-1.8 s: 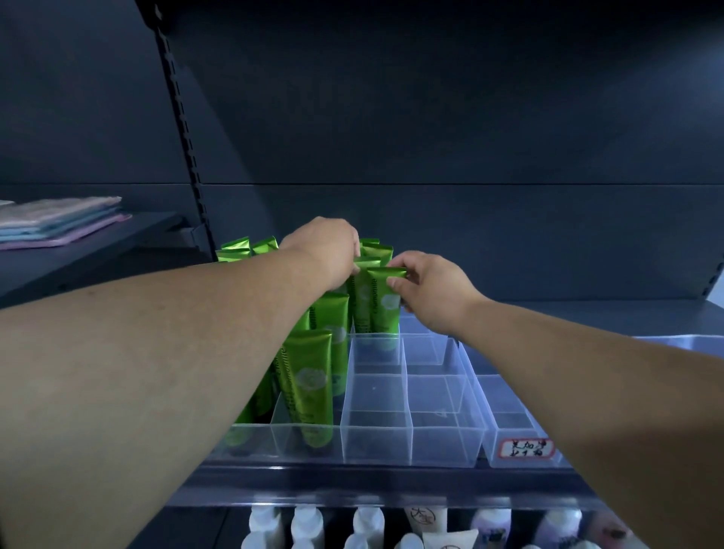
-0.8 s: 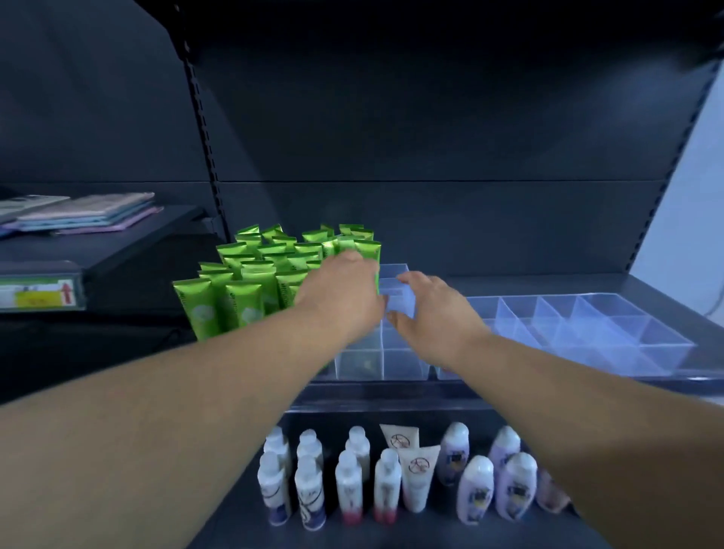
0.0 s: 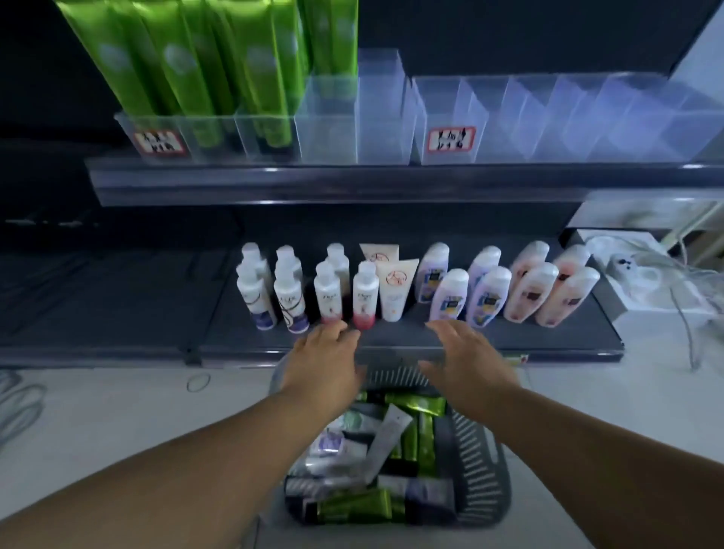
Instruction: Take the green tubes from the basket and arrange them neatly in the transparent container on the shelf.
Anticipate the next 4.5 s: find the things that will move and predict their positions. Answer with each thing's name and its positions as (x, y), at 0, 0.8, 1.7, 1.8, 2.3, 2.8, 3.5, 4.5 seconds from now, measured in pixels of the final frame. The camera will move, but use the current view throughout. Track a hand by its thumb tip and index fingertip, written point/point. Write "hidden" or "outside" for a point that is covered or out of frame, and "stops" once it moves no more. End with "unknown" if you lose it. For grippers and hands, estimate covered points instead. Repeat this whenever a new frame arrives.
green tube: hidden (345, 363) (345, 363) (345, 363) (340, 366) (340, 375) (345, 378) (420, 389)
green tube: (416, 403) (416, 403) (404, 403) (403, 403) (392, 409) (391, 409) (400, 405) (460, 378)
left hand: (369, 359)/(360, 322) (359, 408)/(360, 381) (374, 430)/(373, 402) (376, 435)/(373, 402) (375, 440)/(367, 403) (365, 430)/(355, 428) (343, 427)/(355, 413) (370, 365)/(369, 359)
right hand: (417, 356)/(428, 315) (412, 416)/(409, 390) (409, 434)/(398, 404) (405, 430)/(396, 405) (395, 444)/(391, 421) (395, 428)/(391, 410) (408, 417)/(402, 404) (460, 380)/(462, 360)

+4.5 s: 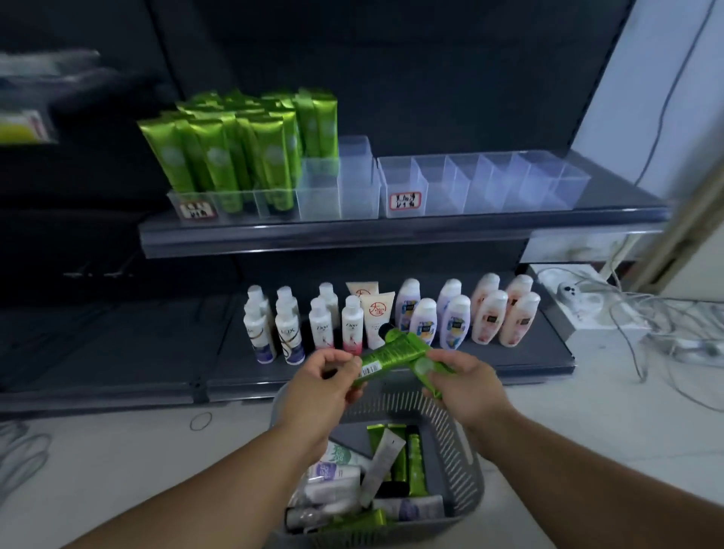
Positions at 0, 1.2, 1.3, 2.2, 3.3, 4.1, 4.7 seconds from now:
green tube: (387, 357) (299, 72) (311, 72) (309, 127) (308, 143) stops
green tube: (423, 368) (367, 110) (358, 98) (329, 139) stops
left hand: (357, 360)/(356, 357) (318, 76)/(306, 67) (329, 71)/(318, 65) (318, 103)/(311, 90) (259, 97)/(256, 102) (241, 109)/(238, 116) (294, 104)/(286, 106)
right hand: (422, 369)/(424, 355) (393, 95)/(369, 78) (382, 79)/(357, 61) (335, 109)/(324, 99) (338, 101)/(334, 86) (310, 90)/(307, 81) (337, 107)/(335, 101)

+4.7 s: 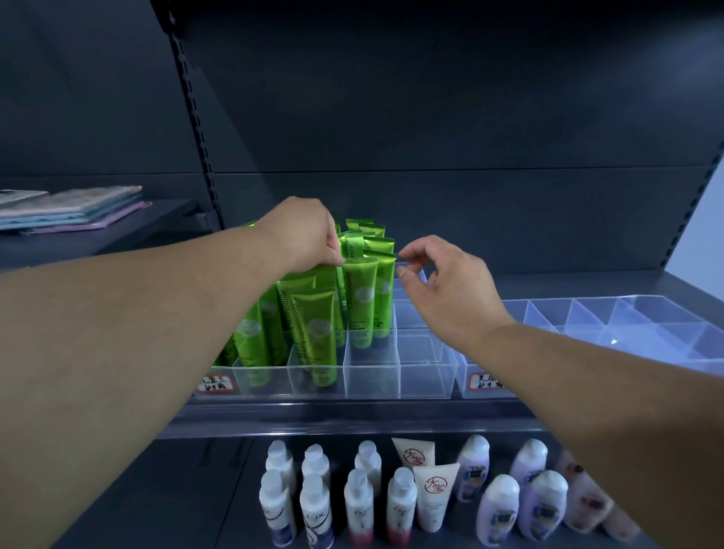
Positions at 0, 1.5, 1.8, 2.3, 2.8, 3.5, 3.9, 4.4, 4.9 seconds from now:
left hand: (345, 256)/(335, 257) (441, 378)/(418, 319) outside/(429, 466) outside outside outside outside outside outside
right hand: (403, 267)/(400, 260) (446, 390)/(455, 340) (494, 542)/(496, 473) outside outside outside outside outside outside

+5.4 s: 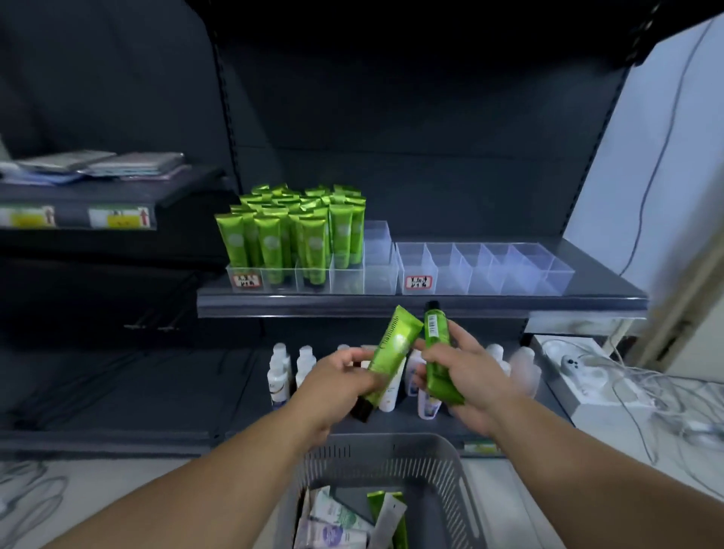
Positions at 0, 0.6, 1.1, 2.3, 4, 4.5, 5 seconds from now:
green tube: (388, 357) (344, 227) (343, 233) (336, 242) hidden hidden hidden
green tube: (439, 354) (399, 253) (367, 229) (355, 239) hidden hidden hidden
left hand: (385, 376)/(383, 359) (357, 226)/(339, 218) (354, 217)/(347, 207) (337, 212)/(336, 212) (338, 461)/(340, 447) unknown
right hand: (416, 354)/(423, 322) (409, 258)/(416, 246) (372, 220)/(371, 210) (350, 229)/(354, 214) (390, 459)/(389, 441) (412, 540)/(411, 519) outside/(406, 546)

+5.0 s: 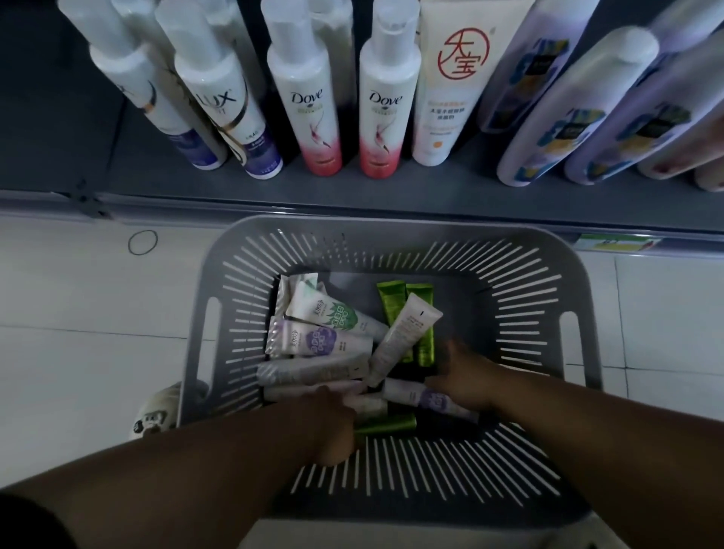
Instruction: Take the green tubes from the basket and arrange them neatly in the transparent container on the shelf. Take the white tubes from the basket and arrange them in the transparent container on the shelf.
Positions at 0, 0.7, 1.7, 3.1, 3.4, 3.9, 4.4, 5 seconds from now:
green tube: (379, 427) (391, 407) (434, 358) hidden hidden hidden hidden hidden
green tube: (423, 328) (424, 306) (556, 198) hidden hidden hidden hidden hidden
left hand: (359, 432)/(345, 412) (367, 395)/(363, 390) (401, 157)/(398, 225) unknown
right hand: (417, 383)/(430, 353) (408, 341)/(406, 336) (480, 317)/(535, 381) unknown

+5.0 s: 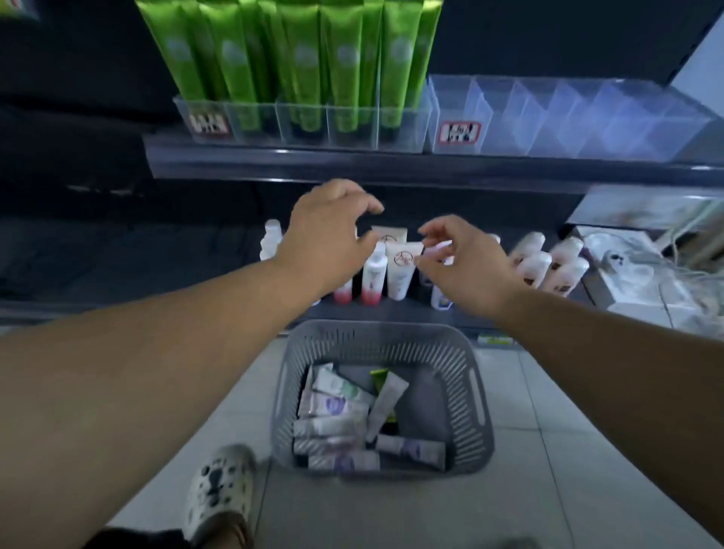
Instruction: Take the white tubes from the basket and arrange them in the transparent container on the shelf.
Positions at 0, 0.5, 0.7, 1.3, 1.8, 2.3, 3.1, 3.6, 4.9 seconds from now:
green tube: (382, 391) (382, 391) (382, 391) (382, 391) (380, 390) (378, 401) (374, 407) (376, 408) (431, 311)
white tube with green print: (343, 387) (343, 387) (343, 387) (350, 385) (356, 400) (343, 391) (345, 391) (348, 394) (391, 317)
white tube with small gray text: (386, 404) (386, 404) (386, 404) (376, 385) (369, 362) stops
white tube with purple print: (336, 406) (336, 406) (336, 406) (336, 406) (357, 418) (347, 410) stops
left hand: (377, 229)/(378, 205) (334, 364)/(336, 351) (319, 373)/(325, 357) (346, 397)/(346, 370) (353, 417)/(342, 398) (334, 391)/(333, 384) (335, 404)/(340, 392) (337, 405)/(341, 395) (414, 354)/(410, 308)
right hand: (418, 256)/(417, 233) (420, 375)/(418, 355) (400, 382)/(400, 367) (386, 401)/(383, 379) (385, 406)/(393, 386) (376, 422)/(384, 392) (365, 416)/(370, 412) (370, 413)/(367, 409) (426, 296)/(429, 300)

